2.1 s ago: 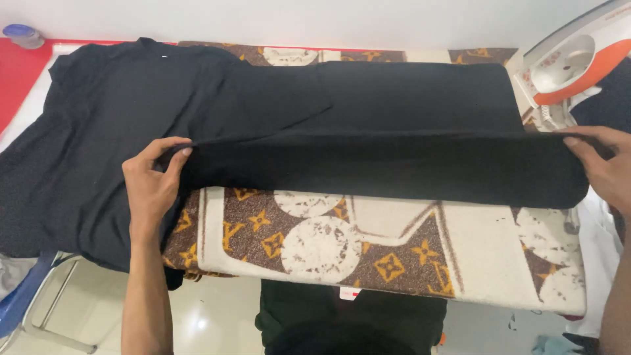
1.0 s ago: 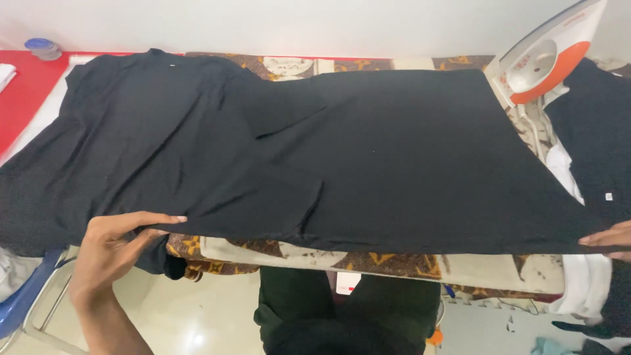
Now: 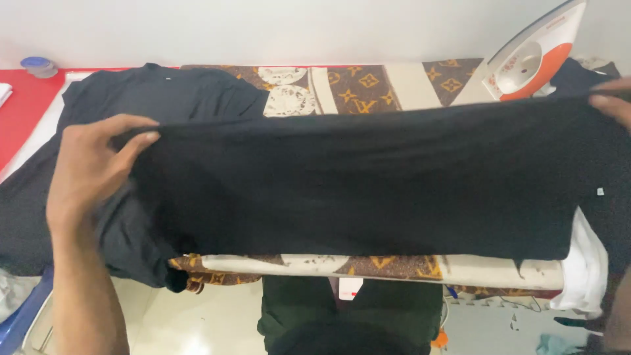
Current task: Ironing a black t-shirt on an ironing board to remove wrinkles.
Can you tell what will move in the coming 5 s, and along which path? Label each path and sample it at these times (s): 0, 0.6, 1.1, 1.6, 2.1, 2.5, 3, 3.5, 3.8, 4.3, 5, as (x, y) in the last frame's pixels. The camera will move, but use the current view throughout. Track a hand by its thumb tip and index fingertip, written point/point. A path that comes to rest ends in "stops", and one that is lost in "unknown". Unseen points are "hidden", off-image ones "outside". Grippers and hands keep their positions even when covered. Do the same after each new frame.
black t-shirt: (360, 182) (346, 141) (345, 142) (338, 130) (342, 132) (343, 129) (344, 133) (344, 153) stops
left hand: (154, 136)/(155, 130) (222, 64)/(219, 62) (234, 70)/(229, 68) (195, 126)/(183, 139) (204, 188)/(195, 179) (208, 189)/(195, 162) (224, 194)/(206, 158) (185, 196)/(186, 184) (208, 215)/(185, 192) (204, 225)/(197, 220) (198, 224)/(197, 230)
right hand: (573, 87)/(578, 78) (456, 41)/(455, 41) (444, 58)/(455, 55) (461, 143)/(473, 125) (494, 180)/(498, 161) (499, 165)/(509, 148) (495, 177)/(504, 153) (502, 199)/(506, 174) (486, 204)/(507, 180) (503, 205)/(509, 198) (501, 224)/(518, 241)

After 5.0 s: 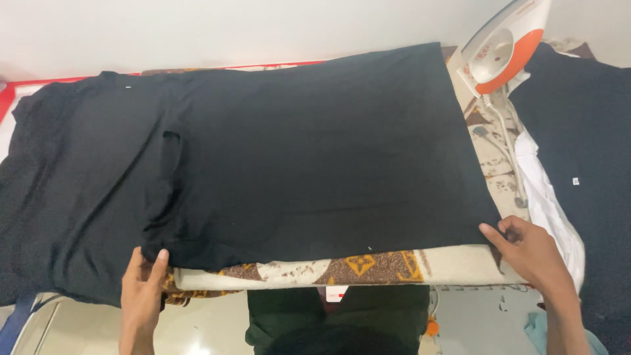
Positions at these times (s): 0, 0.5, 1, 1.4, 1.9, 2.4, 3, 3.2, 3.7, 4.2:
black t-shirt: (317, 161) (316, 171) (326, 185) (326, 189) (320, 181) stops
white and orange iron: (503, 49) (503, 49) (503, 49) (503, 49) (503, 49) (503, 49) (503, 49) (503, 49) (506, 47) (418, 98)
left hand: (164, 250)/(164, 255) (142, 264)/(143, 262) (159, 294)/(162, 292) (161, 298)/(155, 306) (220, 132)/(221, 121) (238, 90)/(234, 82) (224, 89)/(213, 81) stops
right hand: (484, 225)/(501, 242) (510, 238)/(530, 263) (505, 271)/(534, 289) (508, 278)/(531, 293) (407, 125)/(411, 109) (386, 83)/(395, 71) (401, 69)/(408, 56) (484, 14)/(491, 2) (531, 36)/(533, 44) (400, 74)/(412, 65)

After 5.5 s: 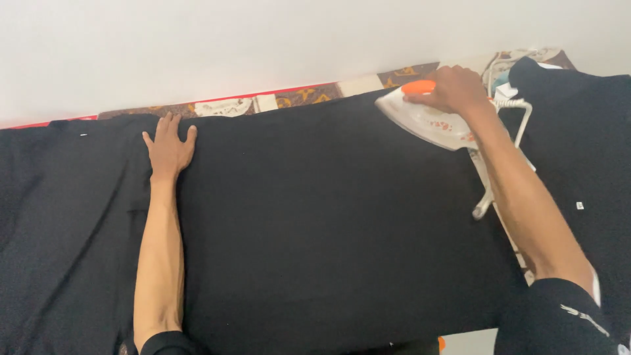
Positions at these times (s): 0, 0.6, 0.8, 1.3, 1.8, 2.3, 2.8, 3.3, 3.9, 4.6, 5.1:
white and orange iron: (434, 113) (437, 114) (421, 120) (384, 112) (353, 117) (318, 117) (292, 120) (282, 136) (252, 128) (214, 133) (209, 132)
left hand: (193, 124)/(180, 114) (196, 124)/(181, 115) (194, 124)/(180, 114) (194, 125)/(180, 115) (193, 125)/(179, 115) (191, 126)/(176, 117) (192, 126)/(176, 116) (175, 122)/(164, 110) (138, 134)/(136, 132) (145, 170)/(133, 160) (139, 175)/(128, 164)
right hand: (404, 101)/(428, 96) (408, 105)/(430, 97) (389, 119)/(405, 105) (347, 105)/(366, 96) (321, 117)/(336, 103) (283, 120)/(299, 105) (255, 117)/(280, 109) (252, 142)/(276, 131) (205, 124)/(237, 114) (170, 140)/(199, 121) (161, 135)/(194, 118)

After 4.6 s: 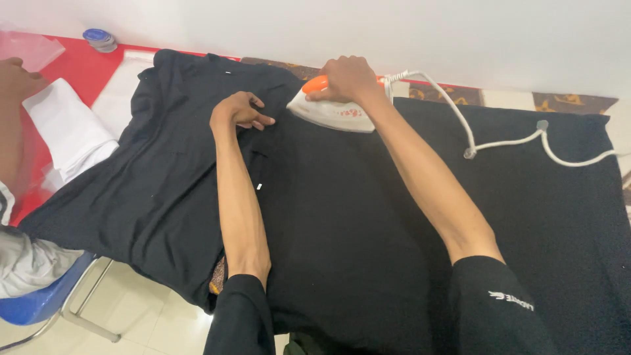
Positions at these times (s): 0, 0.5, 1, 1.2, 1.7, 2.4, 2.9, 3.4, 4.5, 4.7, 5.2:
white and orange iron: (338, 105) (334, 102) (325, 112) (319, 120) (319, 118) (338, 128) (348, 129) (329, 131) (344, 141) (385, 124) (444, 136)
left hand: (273, 121)/(262, 108) (269, 123)/(259, 111) (258, 132)/(257, 111) (257, 127)/(256, 111) (265, 101)/(256, 93) (266, 94)/(255, 106) (272, 162)/(256, 141) (256, 144)/(246, 134) (249, 148)/(247, 144) stops
right hand: (304, 99)/(333, 90) (297, 93)/(330, 85) (287, 104)/(320, 95) (285, 121)/(305, 99) (284, 117)/(309, 100) (309, 123)/(335, 109) (317, 124)/(338, 115) (295, 126)/(319, 114) (318, 145)/(329, 127) (352, 118)/(368, 104) (415, 117)/(441, 111)

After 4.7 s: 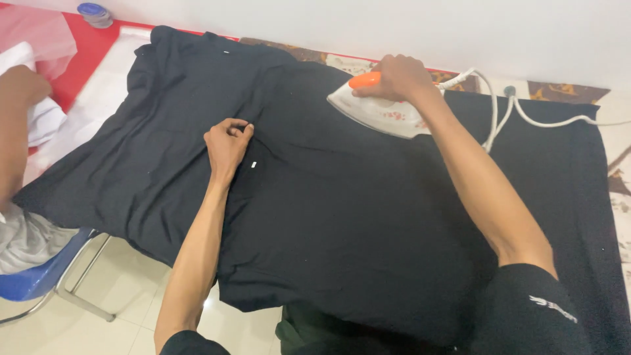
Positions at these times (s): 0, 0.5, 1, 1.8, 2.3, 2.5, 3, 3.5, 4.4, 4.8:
white and orange iron: (385, 106) (443, 121) (437, 136) (583, 136) (596, 146) (582, 131) (523, 108) (512, 149) (485, 126) (483, 240)
right hand: (353, 99)/(369, 86) (416, 100)/(441, 95) (412, 126)/(437, 126) (566, 90)/(617, 99) (567, 124)/(606, 134) (556, 95)/(602, 112) (496, 86)/(531, 93) (493, 149)/(496, 134) (456, 109)/(498, 107) (463, 245)/(464, 225)

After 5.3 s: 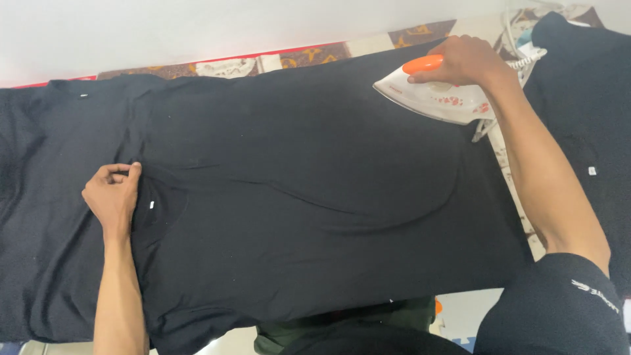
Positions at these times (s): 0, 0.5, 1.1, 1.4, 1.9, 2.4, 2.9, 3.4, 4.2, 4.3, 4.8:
white and orange iron: (436, 93) (467, 208) (462, 82) (452, 79) (412, 139) (376, 121) (353, 146) (319, 235) (271, 215) (268, 192) (226, 179)
left hand: (134, 165)/(131, 172) (133, 163)/(130, 169) (135, 166)/(131, 170) (136, 166)/(132, 170) (165, 216)/(115, 196) (164, 334)/(150, 334) (170, 342)/outside (178, 337)/(176, 341) (147, 332)/(158, 339) (147, 334)/(158, 337) (119, 274)/(102, 269)
right hand: (407, 81)/(436, 78) (452, 217)/(450, 200) (437, 47)/(477, 46) (423, 53)/(463, 58) (378, 120)/(413, 123) (342, 105)/(385, 107) (313, 126)/(352, 125) (291, 249)/(309, 226) (233, 224)/(253, 193) (225, 193)/(253, 164) (183, 184)/(205, 160)

